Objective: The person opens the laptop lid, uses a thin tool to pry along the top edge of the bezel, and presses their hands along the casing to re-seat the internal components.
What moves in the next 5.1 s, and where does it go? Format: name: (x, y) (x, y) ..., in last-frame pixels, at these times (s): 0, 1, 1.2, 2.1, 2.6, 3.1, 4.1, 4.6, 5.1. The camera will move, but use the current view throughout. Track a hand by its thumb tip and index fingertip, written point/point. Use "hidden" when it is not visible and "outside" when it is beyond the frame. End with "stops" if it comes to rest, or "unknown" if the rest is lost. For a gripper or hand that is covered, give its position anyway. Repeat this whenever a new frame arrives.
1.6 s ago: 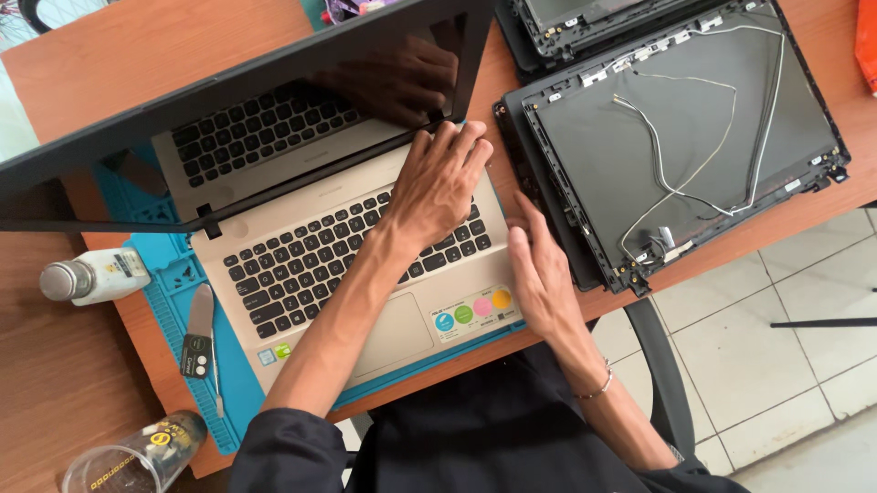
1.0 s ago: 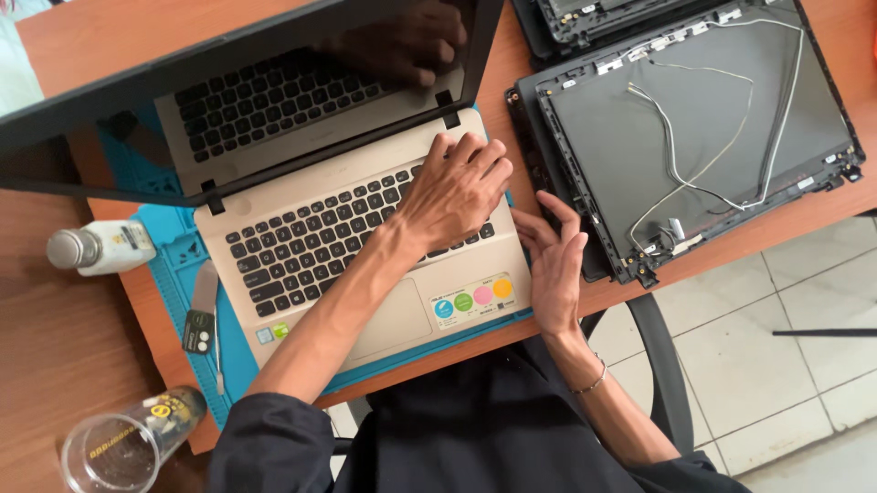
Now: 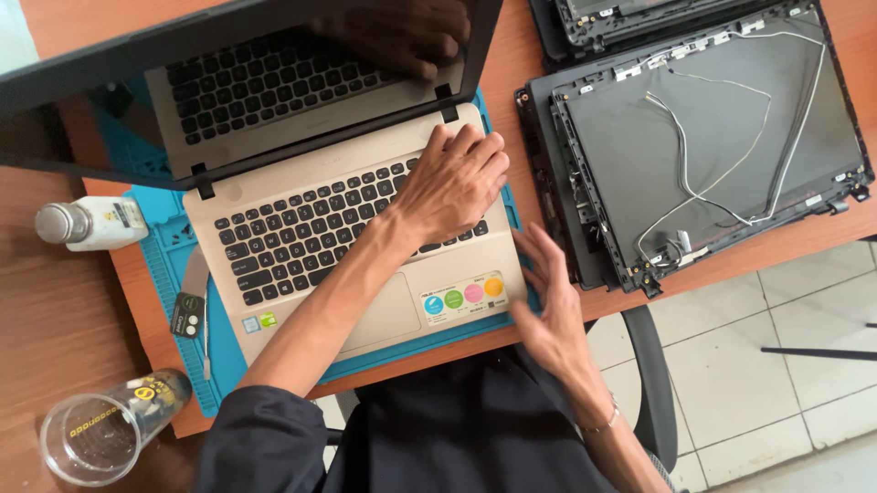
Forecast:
gold laptop with black screen: (308, 185) (312, 182) (316, 181) (342, 175) (346, 171) (348, 170) (362, 177) (350, 174) (353, 172)
left hand: (502, 185)/(493, 171) (521, 240)/(508, 223) (523, 244)/(510, 230) (274, 213)/(226, 192) (273, 198)/(206, 204) (277, 190)/(201, 205) (282, 199)/(218, 188) (378, 173)/(343, 132) (405, 170)/(353, 132)
right hand: (519, 301)/(535, 223) (500, 320)/(553, 226) (497, 329)/(554, 226) (475, 187)/(524, 112) (469, 130)/(483, 105) (474, 126)/(486, 105) (475, 118)/(480, 98) (482, 126)/(481, 100) (483, 128)/(485, 100)

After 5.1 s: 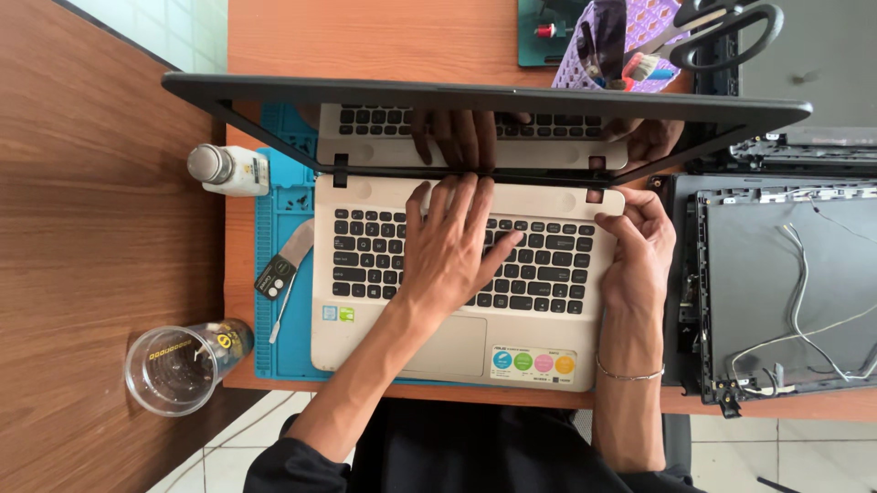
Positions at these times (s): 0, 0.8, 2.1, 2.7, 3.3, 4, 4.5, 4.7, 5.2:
left hand: (522, 235)/(486, 181) (528, 233)/(492, 182) (387, 202)/(345, 183) (376, 200)/(348, 188) (380, 216)/(314, 190) (384, 203)/(349, 188) (364, 199)/(342, 188) (373, 201)/(348, 185) (390, 195)/(344, 188)
right hand: (606, 217)/(620, 193) (613, 210)/(620, 193) (607, 215)/(598, 197) (610, 209)/(600, 198) (630, 212)/(608, 195) (634, 213)/(608, 199) (640, 209)/(613, 196) stops

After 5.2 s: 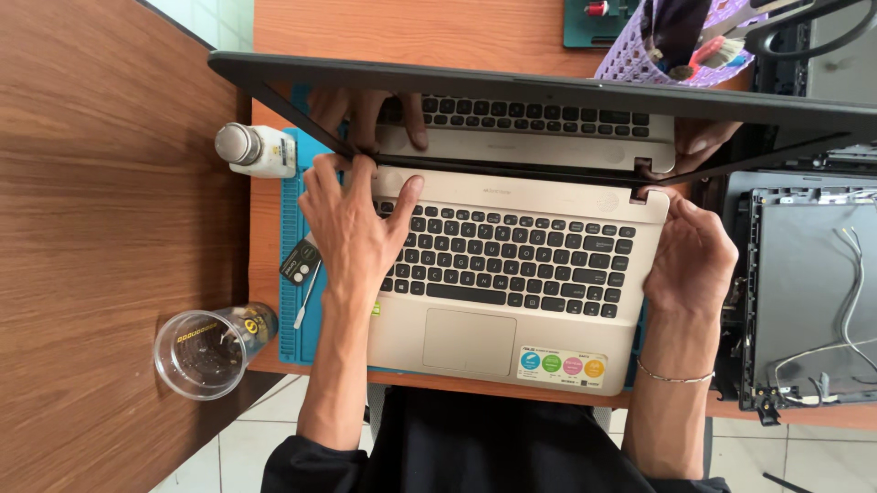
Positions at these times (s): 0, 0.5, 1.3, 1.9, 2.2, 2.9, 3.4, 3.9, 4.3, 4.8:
flat metal pry blade with black handle: (302, 259) (302, 259) (302, 259) (302, 259) (325, 233) (321, 229) (310, 243) stops
left hand: (423, 182)/(374, 174) (417, 190)/(373, 174) (420, 207)/(372, 182) (402, 214)/(365, 181) (331, 252)/(321, 232) (341, 250)/(328, 243) (547, 245)/(545, 205) (634, 234)/(642, 186) (656, 243)/(640, 198) (666, 247)/(640, 196)
right hand: (692, 205)/(654, 197) (691, 203)/(655, 196) (701, 208)/(656, 195) (682, 203)/(660, 195) (673, 202)/(655, 189) (665, 203)/(656, 189) (712, 197)/(661, 195) (728, 196)/(662, 193) (731, 199)/(663, 193) (698, 202)/(654, 194)

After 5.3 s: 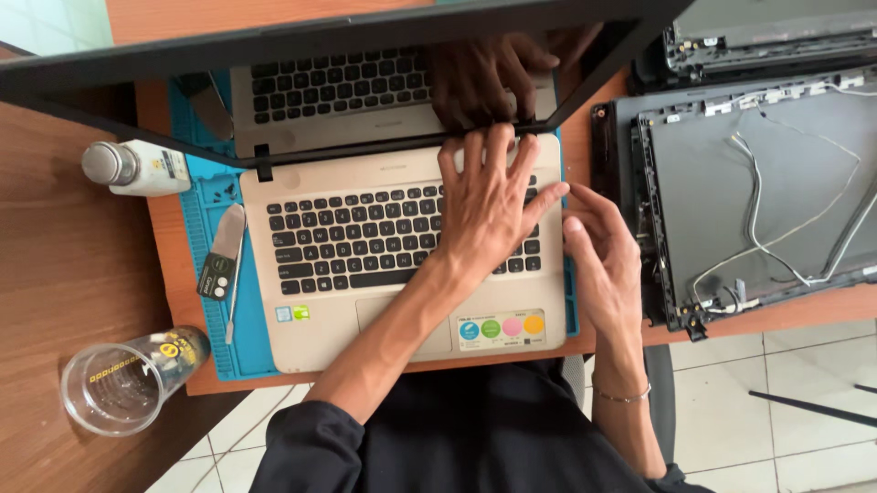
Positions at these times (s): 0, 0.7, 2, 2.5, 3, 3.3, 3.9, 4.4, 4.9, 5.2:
gold laptop with black screen: (384, 181) (396, 188) (404, 202) (392, 232) (394, 231) (396, 201) stops
left hand: (570, 189)/(529, 146) (531, 208)/(516, 157) (208, 140)/(180, 133) (518, 366)/(516, 304) (557, 359)/(561, 313) (543, 296)/(552, 265) (543, 372)/(569, 282) (574, 245)/(586, 218) (580, 239)/(600, 205) (584, 237)/(598, 206)
right hand: (567, 220)/(572, 184) (537, 268)/(571, 207) (544, 266)/(577, 207) (600, 231)/(576, 204) (658, 248)/(594, 204) (644, 262)/(605, 219) (591, 321)/(606, 281) (582, 314)/(605, 278) stops

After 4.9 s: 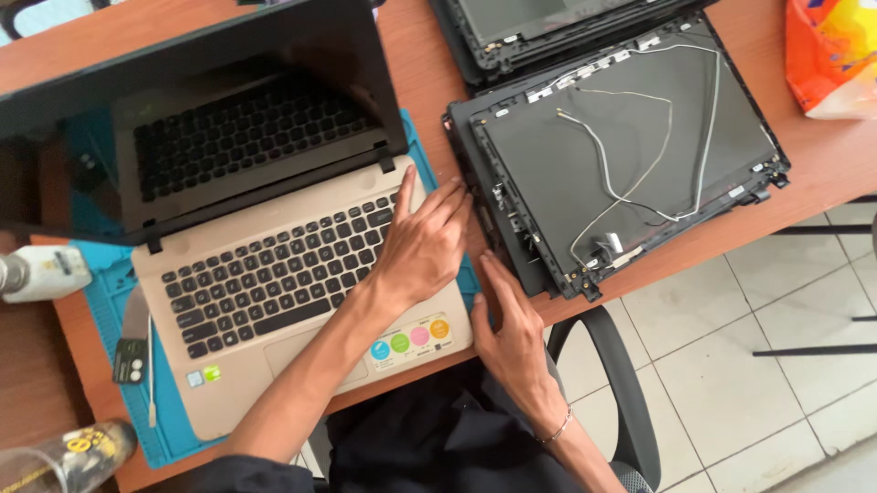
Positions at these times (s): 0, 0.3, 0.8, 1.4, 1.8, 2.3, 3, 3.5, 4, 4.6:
stack of laptop screen panels with loose wires: (617, 153) (617, 153) (617, 153) (594, 163) (589, 163) (591, 168) (602, 173) (618, 170) (620, 145) (620, 145)
left hand: (457, 230)/(466, 195) (459, 226)/(465, 196) (466, 213)/(445, 164) (504, 244)/(470, 196) (512, 248)/(469, 202) (491, 236)/(461, 194) (518, 248)/(484, 199) (542, 237)/(503, 190) (515, 243)/(475, 193) (373, 334)/(351, 312)
right hand: (482, 297)/(486, 256) (480, 295)/(485, 256) (679, 251)/(674, 223) (771, 104)/(757, 124) (757, 117)/(757, 133) (777, 101)/(740, 111) (789, 93)/(753, 106) (805, 85)/(769, 98) (795, 101)/(808, 85) (456, 279)/(441, 251)

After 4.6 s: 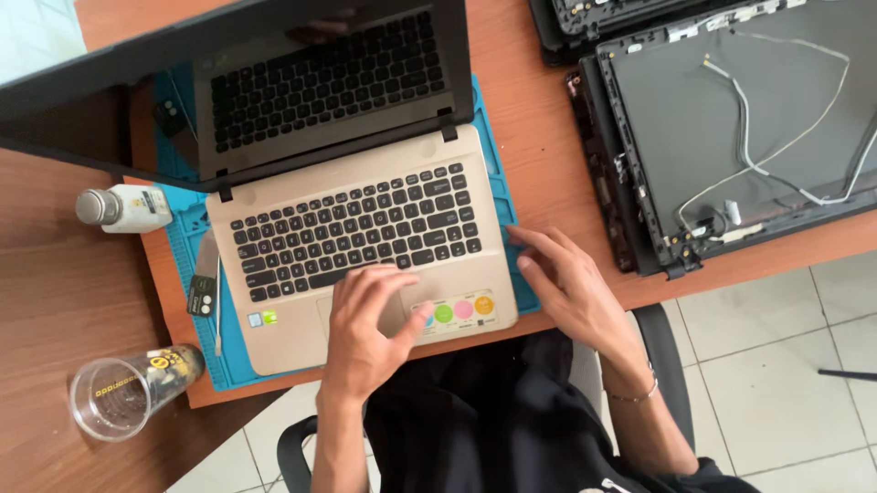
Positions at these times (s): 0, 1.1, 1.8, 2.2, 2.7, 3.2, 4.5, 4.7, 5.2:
gold laptop with black screen: (322, 185) (322, 185) (322, 185) (342, 212) (332, 215) (326, 213) (347, 205) (349, 198) (350, 187)
flat metal pry blade with black handle: (204, 277) (204, 277) (204, 277) (204, 277) (204, 277) (204, 277) (204, 277) (195, 265) (192, 258)
left hand: (430, 303)/(411, 277) (484, 341)/(483, 262) (428, 358)/(400, 282) (280, 316)/(227, 304) (300, 322)/(234, 316) (298, 320)/(232, 315) (258, 314)/(223, 307) (217, 299)/(196, 288) (206, 283)/(198, 280)
right hand: (522, 260)/(510, 229) (512, 324)/(499, 247) (505, 333)/(502, 247) (505, 276)/(506, 244) (510, 248)/(502, 230) (470, 242)/(485, 204) (481, 240)/(498, 189) (482, 238)/(497, 195) (471, 193)/(491, 174)

